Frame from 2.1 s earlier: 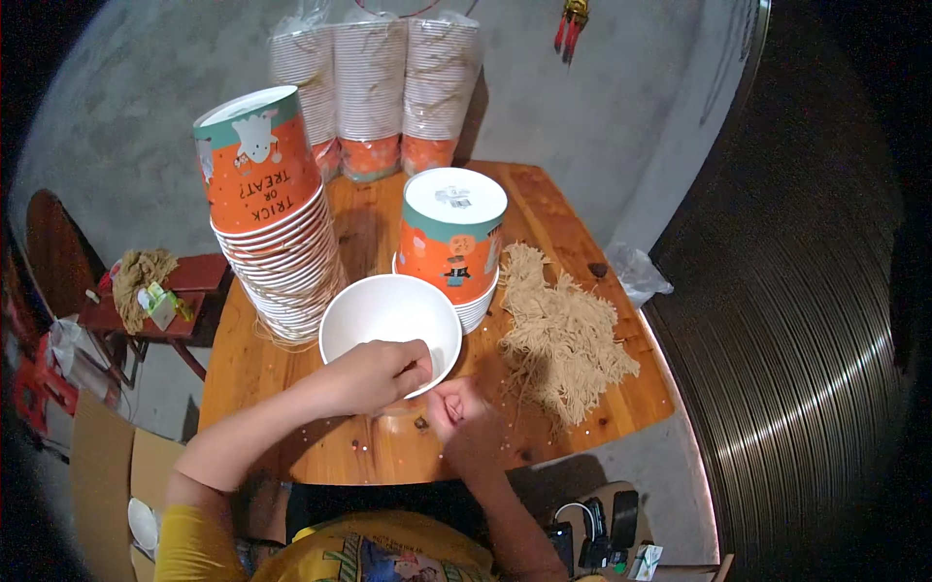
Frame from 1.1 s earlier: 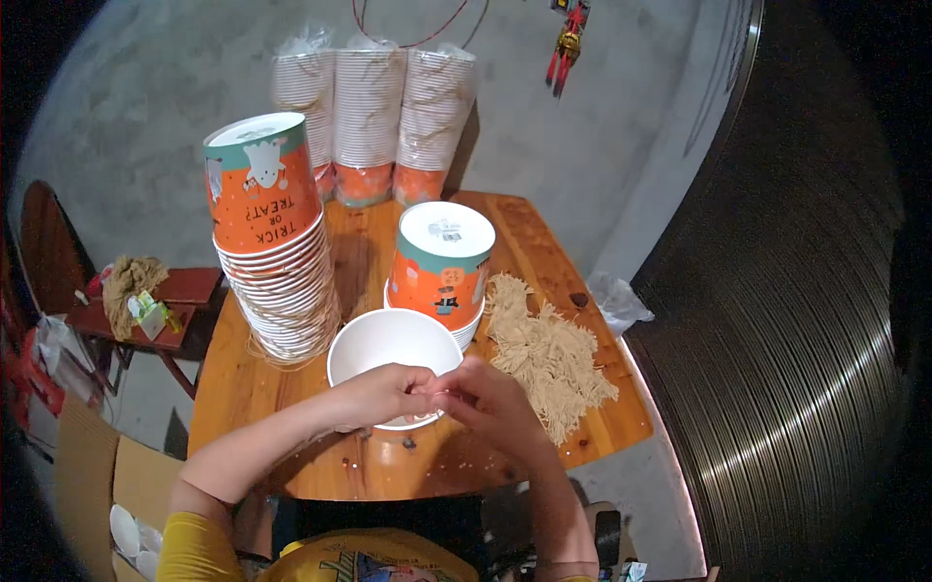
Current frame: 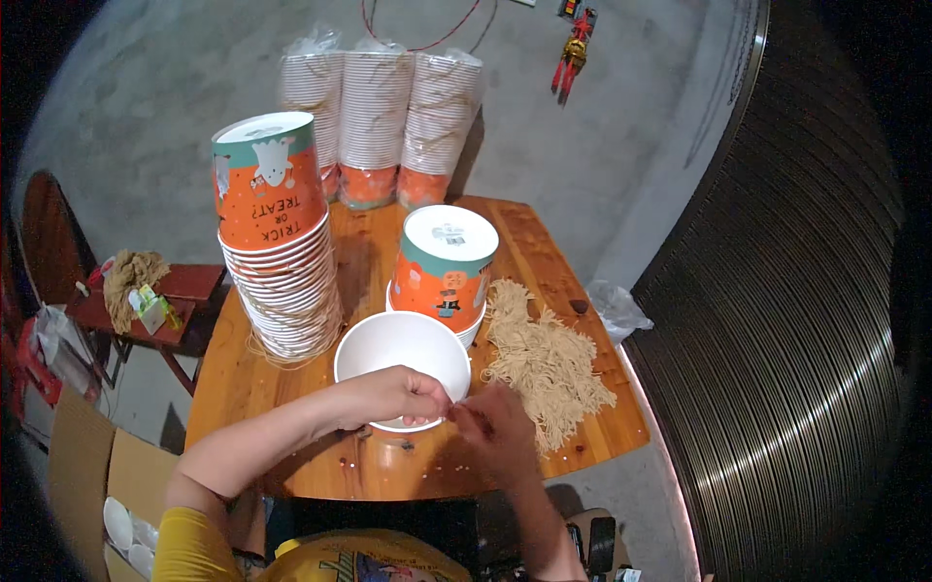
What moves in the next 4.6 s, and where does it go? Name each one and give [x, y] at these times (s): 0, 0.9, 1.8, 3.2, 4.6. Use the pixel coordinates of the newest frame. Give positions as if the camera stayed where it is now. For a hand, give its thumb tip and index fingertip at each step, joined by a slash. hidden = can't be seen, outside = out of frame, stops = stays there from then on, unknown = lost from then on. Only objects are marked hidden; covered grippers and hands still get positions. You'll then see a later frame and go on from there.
left hand: [440, 415]/[444, 424] [435, 415]/[445, 423] [431, 422]/[445, 407] [429, 420]/[425, 415] [435, 422]/[441, 378]
right hand: [457, 413]/[465, 407] [456, 419]/[465, 412] [439, 434]/[443, 423] [436, 426]/[450, 424] [453, 429]/[457, 417]

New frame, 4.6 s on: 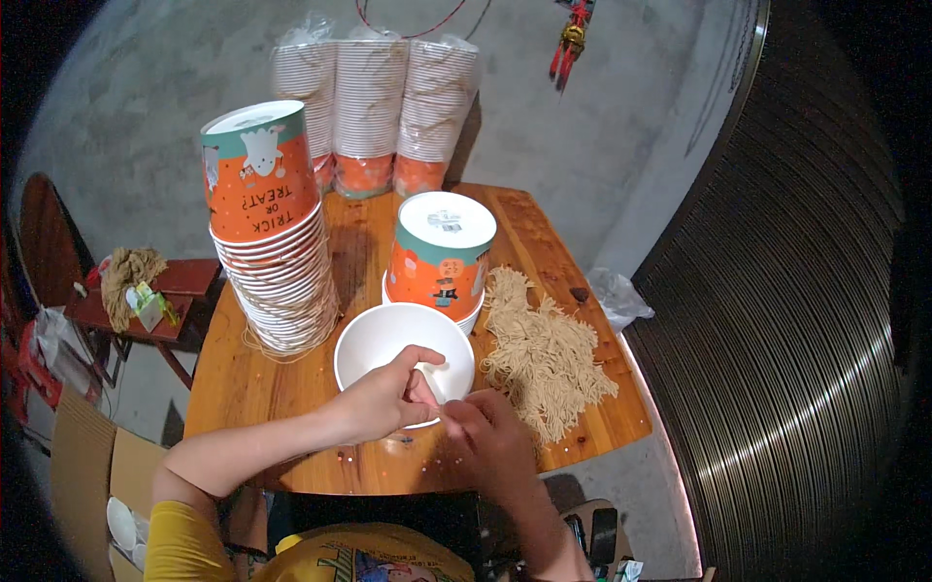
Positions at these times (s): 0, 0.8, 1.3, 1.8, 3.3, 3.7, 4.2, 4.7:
orange Halloween paper bucket: [403, 361] [403, 361] [403, 361] [410, 358] [421, 384] [393, 385] [380, 362] [368, 354]
piece of twine: [438, 400] [443, 410] [438, 407] [445, 417] [416, 365] [402, 364] [457, 371] [416, 346]
left hand: [433, 415]/[439, 369] [427, 406]/[441, 377] [430, 404]/[440, 382] [427, 406]/[428, 391] [365, 423]/[378, 407] [318, 367]/[331, 361] [309, 346]/[324, 337] [420, 438]/[427, 400]
right hand: [452, 422]/[455, 409] [453, 416]/[460, 411] [449, 414]/[458, 410] [462, 432]/[469, 421] [459, 351]/[453, 352] [472, 397]/[460, 390] [594, 450]/[590, 462] [455, 422]/[448, 406]

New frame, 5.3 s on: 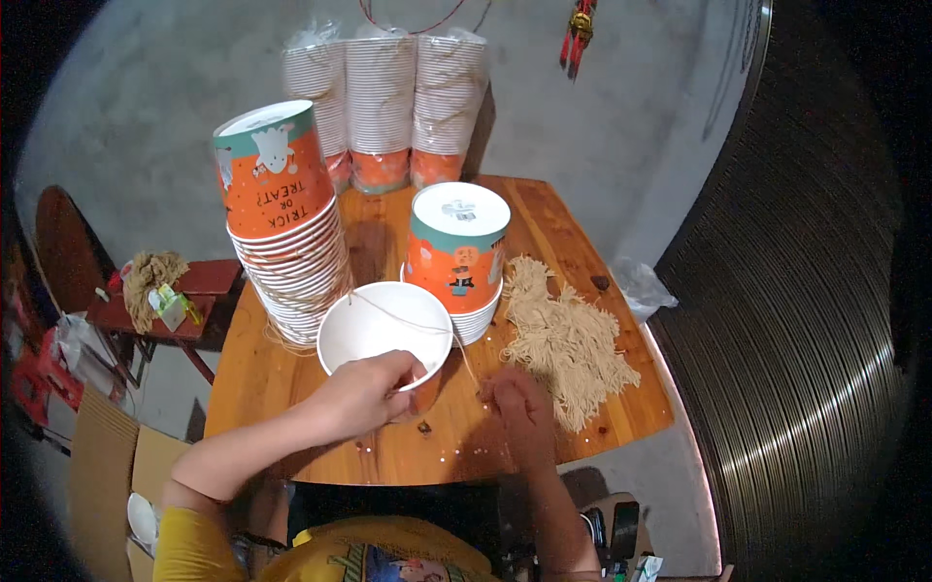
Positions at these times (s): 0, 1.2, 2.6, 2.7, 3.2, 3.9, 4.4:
orange Halloween paper bucket: [386, 343] [398, 365] [403, 367] [405, 367] [422, 360] [431, 379] [399, 379]
piece of twine: [453, 333] [436, 321] [442, 324] [444, 324] [438, 331] [464, 358] [454, 358]
left hand: [416, 398]/[409, 378] [398, 393]/[415, 375] [415, 410]/[441, 372] [416, 411]/[443, 371] [430, 398]/[434, 399] [451, 397]/[442, 394] [456, 405]/[465, 380]
right hand: [498, 384]/[483, 388] [432, 404]/[434, 398] [458, 396]/[461, 403] [457, 397]/[461, 404] [443, 406]/[448, 404] [494, 404]/[495, 401] [463, 402]/[470, 396]

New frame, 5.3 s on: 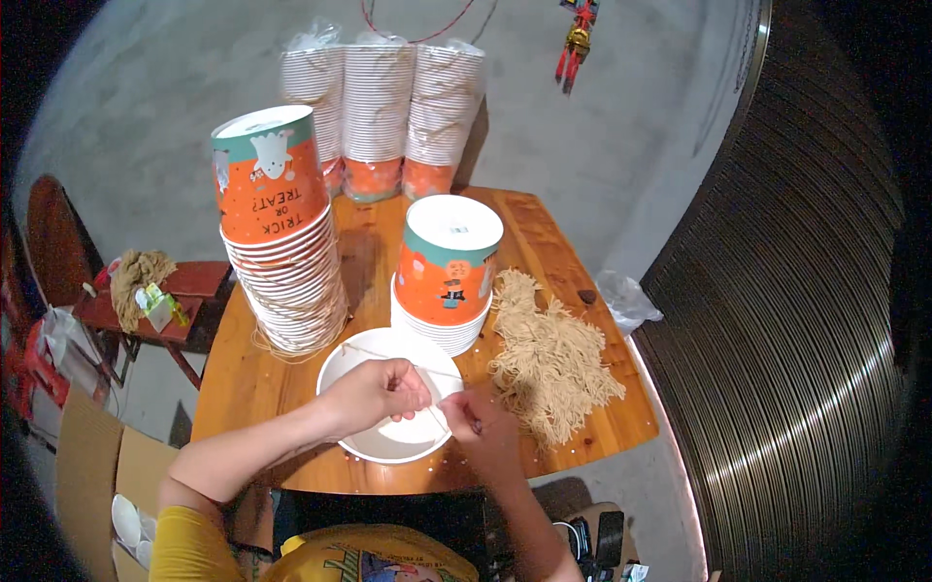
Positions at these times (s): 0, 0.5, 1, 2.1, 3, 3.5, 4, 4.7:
piece of twine: [430, 372] [424, 377] [433, 385] [393, 373] [437, 380] [427, 375] [435, 387] [458, 399]
left hand: [430, 404]/[424, 405] [413, 390]/[404, 395] [436, 388]/[436, 394] [454, 419]/[456, 414] [466, 427]/[465, 425] [470, 412]/[470, 408] [463, 416]/[465, 403] [455, 411]/[471, 382]
right hand: [445, 407]/[448, 402] [437, 407]/[440, 406] [466, 427]/[468, 405] [451, 391]/[449, 381] [478, 412]/[478, 411] [475, 425]/[480, 420] [479, 429]/[483, 415] [466, 422]/[471, 415]

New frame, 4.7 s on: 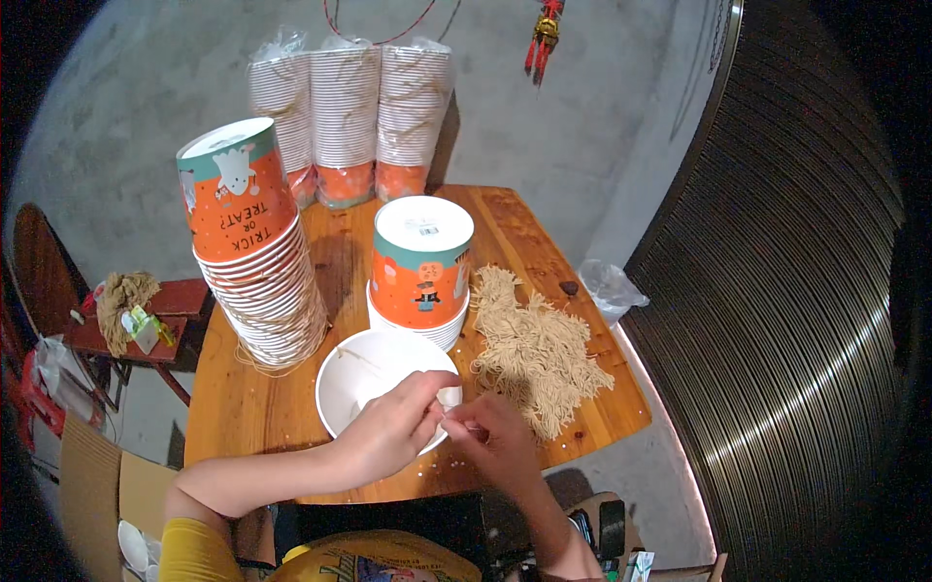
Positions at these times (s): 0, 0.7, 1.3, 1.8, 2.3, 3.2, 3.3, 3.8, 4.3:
piece of twine: [440, 403] [397, 381] [395, 378] [417, 380] [400, 379] [399, 379] [402, 379] [430, 387] [379, 357]
left hand: [437, 415]/[451, 385] [436, 419]/[430, 412] [434, 417]/[430, 407] [441, 418]/[439, 380] [447, 427]/[449, 391] [441, 425]/[444, 397] [441, 426]/[442, 400] [419, 463]/[411, 445] [407, 434]/[403, 434]
right hand: [450, 425]/[455, 418] [450, 421]/[459, 418] [449, 423]/[458, 419] [454, 420]/[460, 408] [455, 422]/[459, 411] [462, 419]/[466, 410] [456, 426]/[461, 417] [472, 419]/[469, 403] [434, 425]/[417, 404]

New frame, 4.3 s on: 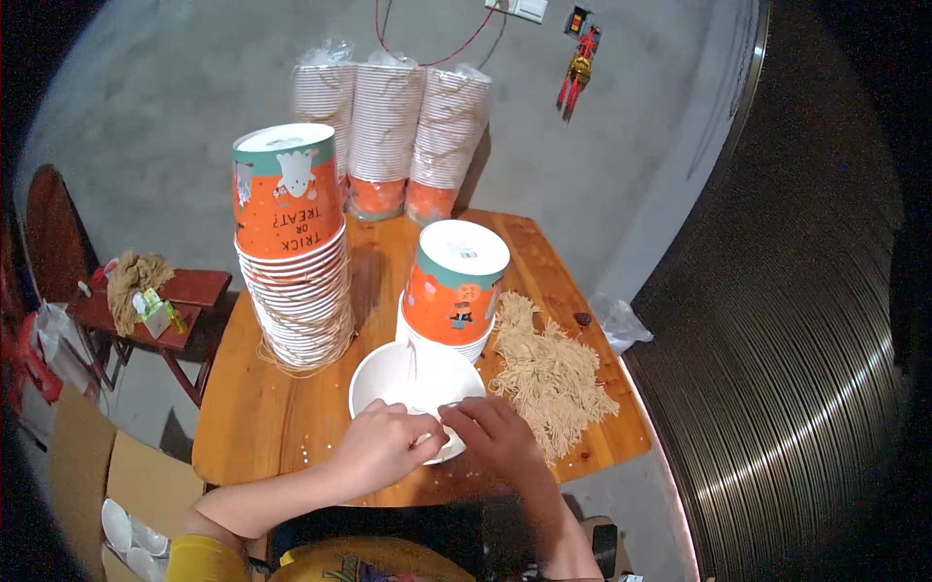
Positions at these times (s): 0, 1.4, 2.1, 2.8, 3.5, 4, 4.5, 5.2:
orange Halloween paper bucket: [417, 400] [281, 112] [289, 187] stops
orange Halloween paper bucket: [454, 284] [454, 284] [457, 283] [523, 261] [467, 384] [394, 380] [396, 377] [387, 381]
left hand: [434, 441]/[429, 441] [240, 89]/[227, 47] [330, 311]/[319, 277] [441, 310]/[435, 275] [423, 382]/[431, 362] [396, 434]/[406, 420] [407, 447]/[419, 428] [465, 477]/[477, 455]
right hand: [459, 435]/[447, 413] [355, 155]/[350, 183] [464, 282]/[469, 268] [575, 313]/[592, 303] [477, 464]/[475, 447] [534, 436]/[527, 425] [515, 452]/[515, 441] [524, 450]/[521, 438]

